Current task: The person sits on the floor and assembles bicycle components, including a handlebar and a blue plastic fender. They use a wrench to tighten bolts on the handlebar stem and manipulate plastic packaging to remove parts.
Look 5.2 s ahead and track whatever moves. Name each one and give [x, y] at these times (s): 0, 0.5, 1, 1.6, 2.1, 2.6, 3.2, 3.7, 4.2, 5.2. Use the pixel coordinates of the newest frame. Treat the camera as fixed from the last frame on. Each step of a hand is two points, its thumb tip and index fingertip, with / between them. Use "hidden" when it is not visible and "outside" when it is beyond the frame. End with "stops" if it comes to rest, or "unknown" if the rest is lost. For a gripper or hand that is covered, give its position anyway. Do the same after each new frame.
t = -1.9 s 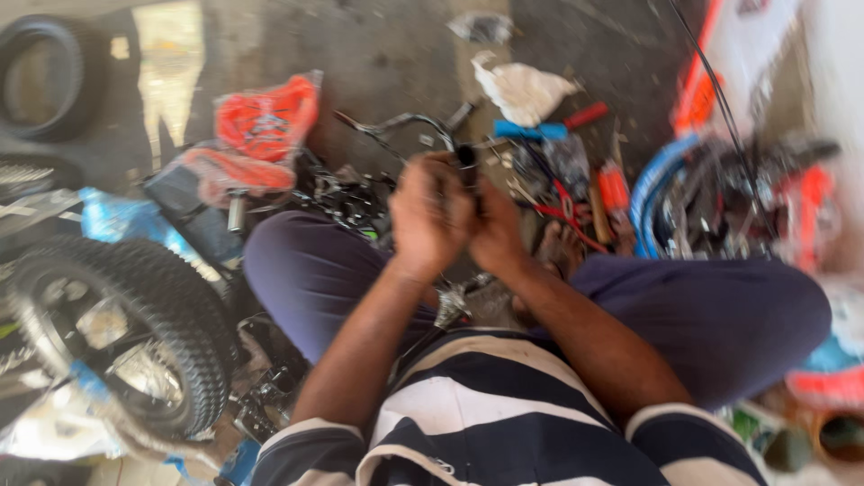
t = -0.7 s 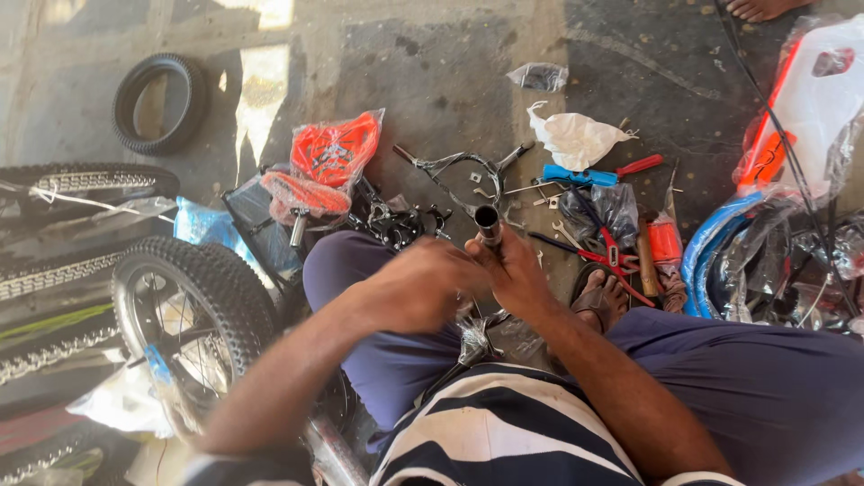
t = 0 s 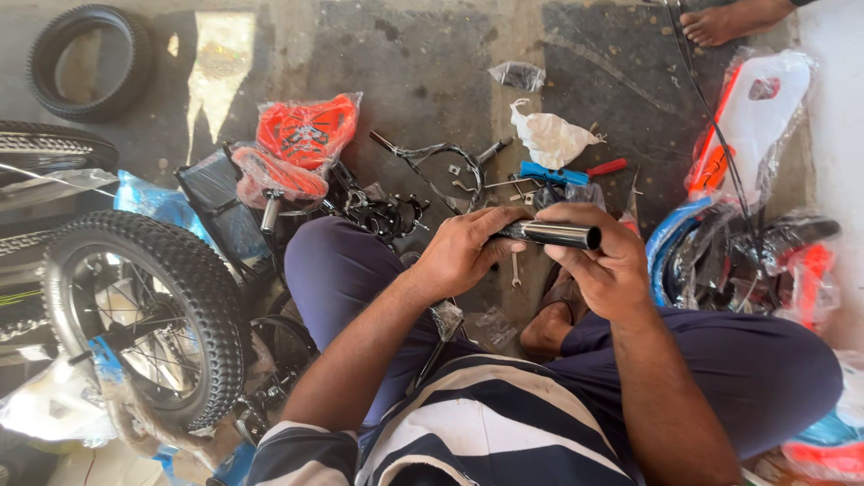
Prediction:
black plastic-wrapped handlebar: [493, 257] [481, 269] [480, 272] [479, 267] [484, 255] [476, 268] [471, 262] [475, 255] [474, 248] [466, 266]
left hand: [525, 249]/[527, 213] [506, 246]/[512, 231] [507, 246]/[513, 232] [498, 243]/[504, 211] [509, 247]/[511, 220] [492, 244]/[499, 231] [492, 240]/[497, 217] [494, 241]/[500, 206] [492, 244]/[501, 200] [496, 200]/[499, 213]
right hand: [549, 248]/[553, 214] [516, 227]/[529, 220] [518, 226]/[540, 203] [503, 229]/[507, 216] [530, 218]/[538, 224] [528, 231]/[532, 203] [495, 270]/[504, 279] [497, 235]/[517, 228] [475, 246]/[490, 240] [520, 233]/[519, 214]

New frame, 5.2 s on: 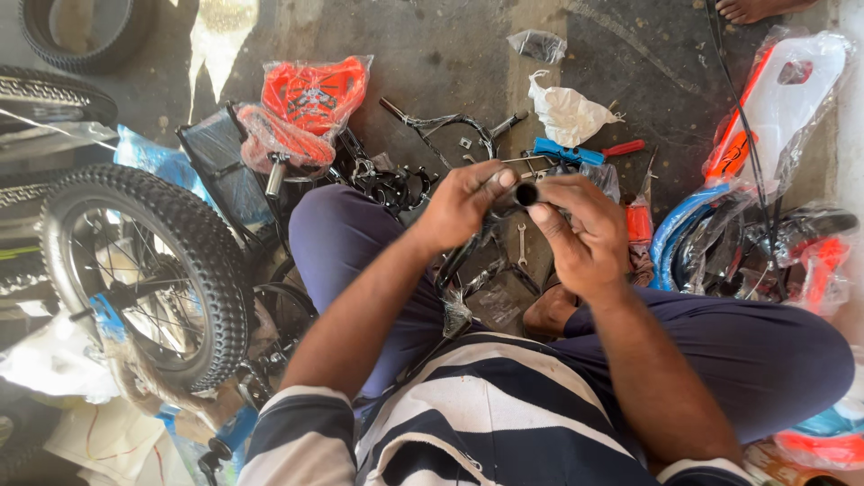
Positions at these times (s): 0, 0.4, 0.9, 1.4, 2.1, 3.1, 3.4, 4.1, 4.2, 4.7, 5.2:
black plastic-wrapped handlebar: [475, 243] [475, 240] [470, 241] [469, 243] [473, 235] [532, 157] [565, 159] [597, 158] [622, 153] [636, 133] [568, 103]
left hand: [509, 177]/[511, 190] [517, 194]/[532, 198] [516, 185]/[522, 203] [501, 184]/[516, 191] [479, 168]/[501, 207] [490, 171]/[477, 84] [480, 130]/[478, 106] [515, 158]/[505, 163] [512, 187]/[505, 165] [456, 187]/[447, 166] [553, 206]/[541, 92]
right hand: [534, 210]/[534, 191] [510, 223]/[502, 196] [519, 226]/[525, 230] [496, 211]/[495, 194] [479, 283]/[492, 284] [530, 210]/[511, 204] [515, 223]/[527, 208] [553, 209]/[584, 192] [578, 207]/[619, 185] [590, 189]/[653, 152] [511, 224]/[558, 158]

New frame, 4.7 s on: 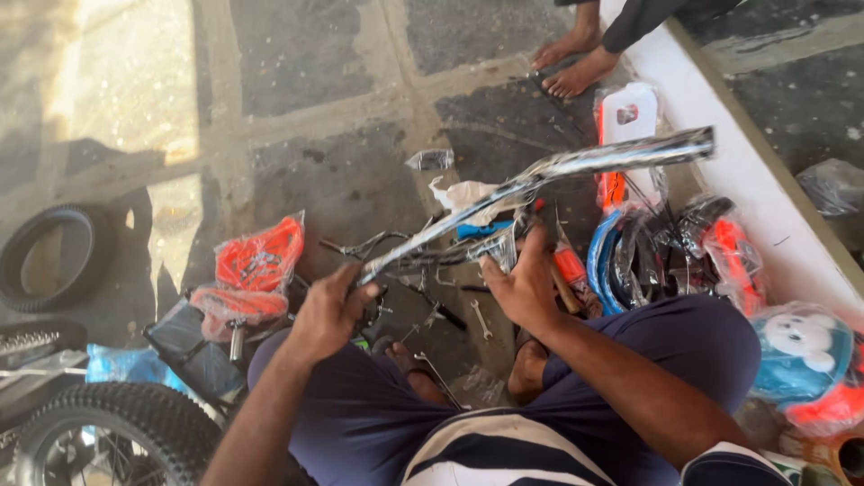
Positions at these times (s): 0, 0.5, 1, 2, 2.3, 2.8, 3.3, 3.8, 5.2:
black plastic-wrapped handlebar: [499, 209] [439, 204] [429, 315] [392, 352] [392, 350] [391, 356] [370, 357] [357, 371] [349, 375]
left hand: [374, 290]/[366, 274] [424, 284]/[390, 208] [424, 325]/[406, 296] [422, 332]/[409, 311] [423, 330]/[410, 312] [423, 334]/[409, 314] [405, 326]/[391, 306] [391, 319]/[380, 293] [385, 302]/[384, 285]
right hand: [486, 260]/[521, 218] [429, 306]/[450, 244] [473, 287]/[459, 277] [444, 300]/[424, 265] [452, 292]/[430, 276] [442, 280]/[434, 271] [439, 272]/[421, 241] [433, 267]/[418, 247] [401, 282]/[405, 274]

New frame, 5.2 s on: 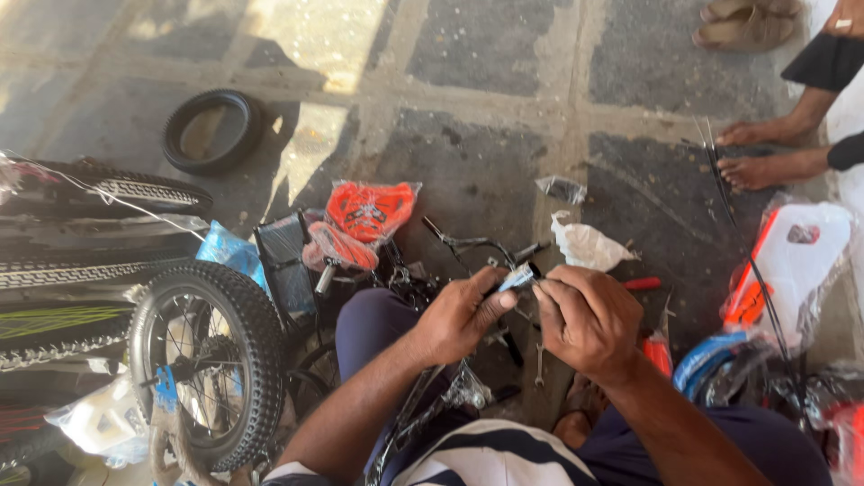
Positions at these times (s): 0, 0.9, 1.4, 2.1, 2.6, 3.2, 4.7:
black plastic-wrapped handlebar: [452, 351] [473, 347] [475, 343] [451, 339] [454, 354] [462, 348] [470, 327]
left hand: [514, 299]/[511, 279] [522, 300]/[521, 267] [514, 285]/[517, 267] [502, 265]/[502, 268] [506, 280]/[514, 291] [520, 311]/[526, 275] [517, 270]/[522, 279]
right hand: [538, 287]/[547, 282] [521, 304]/[530, 295] [541, 277]/[536, 256] [528, 287]/[517, 259] [523, 302]/[516, 300] [520, 333]/[521, 331] [546, 276]/[548, 233]

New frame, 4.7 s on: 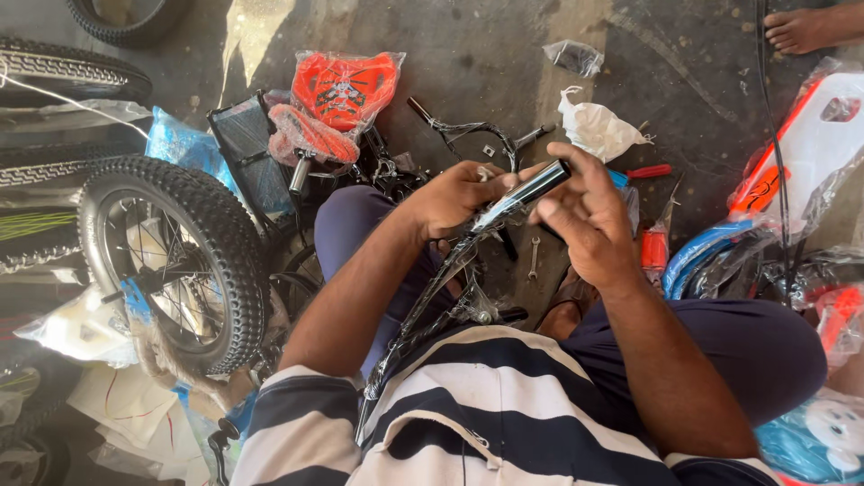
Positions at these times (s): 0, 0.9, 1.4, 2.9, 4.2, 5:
black plastic-wrapped handlebar: [456, 259] [465, 265] [467, 269] [478, 267] [467, 276] [458, 261]
left hand: [508, 191]/[513, 202] [491, 232]/[507, 179] [498, 241]/[497, 183] [489, 225]/[499, 215] [504, 219]/[499, 177] [484, 219]/[481, 224]
right hand: [545, 204]/[548, 150] [505, 262]/[501, 255] [510, 222]/[511, 222] [529, 219]/[509, 216] [513, 192]/[509, 178] [534, 177]/[531, 169]

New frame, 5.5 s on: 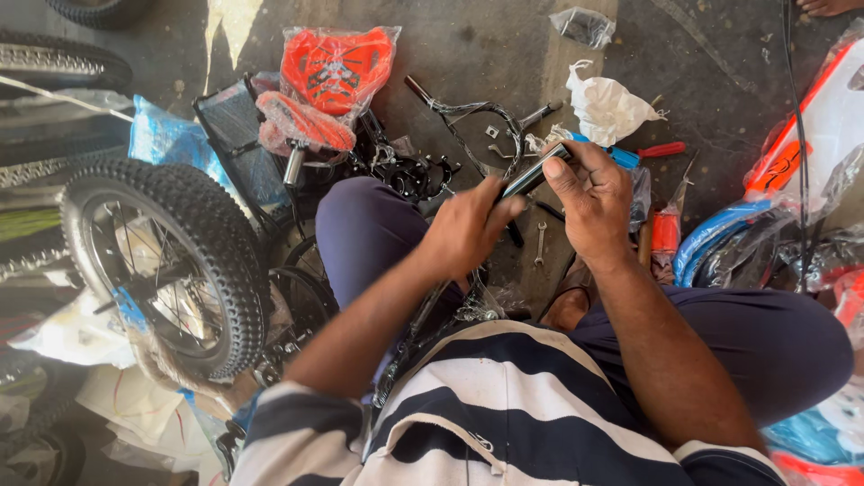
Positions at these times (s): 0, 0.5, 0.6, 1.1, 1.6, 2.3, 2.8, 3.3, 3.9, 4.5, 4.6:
black plastic-wrapped handlebar: [470, 250] [474, 250] [474, 249] [465, 252] [463, 242] [462, 242] [455, 249] [446, 251] [430, 215] [604, 110] [640, 94]
left hand: [518, 206]/[500, 197] [521, 201]/[500, 183] [510, 211]/[490, 199] [518, 192]/[504, 190] [479, 221]/[465, 207] [473, 235]/[474, 188] [483, 208]/[478, 190] [465, 211]/[464, 196] [459, 91]/[452, 54] [637, 121]/[647, 34] [611, 101]/[612, 27]
right hand: [552, 161]/[547, 152] [549, 159]/[546, 150] [547, 162]/[548, 150] [545, 160]/[543, 148] [505, 193]/[499, 185] [484, 212]/[485, 202] [474, 229]/[474, 226] [523, 220]/[519, 213] [575, 174]/[551, 172] [562, 183]/[573, 165] [596, 168]/[597, 172]

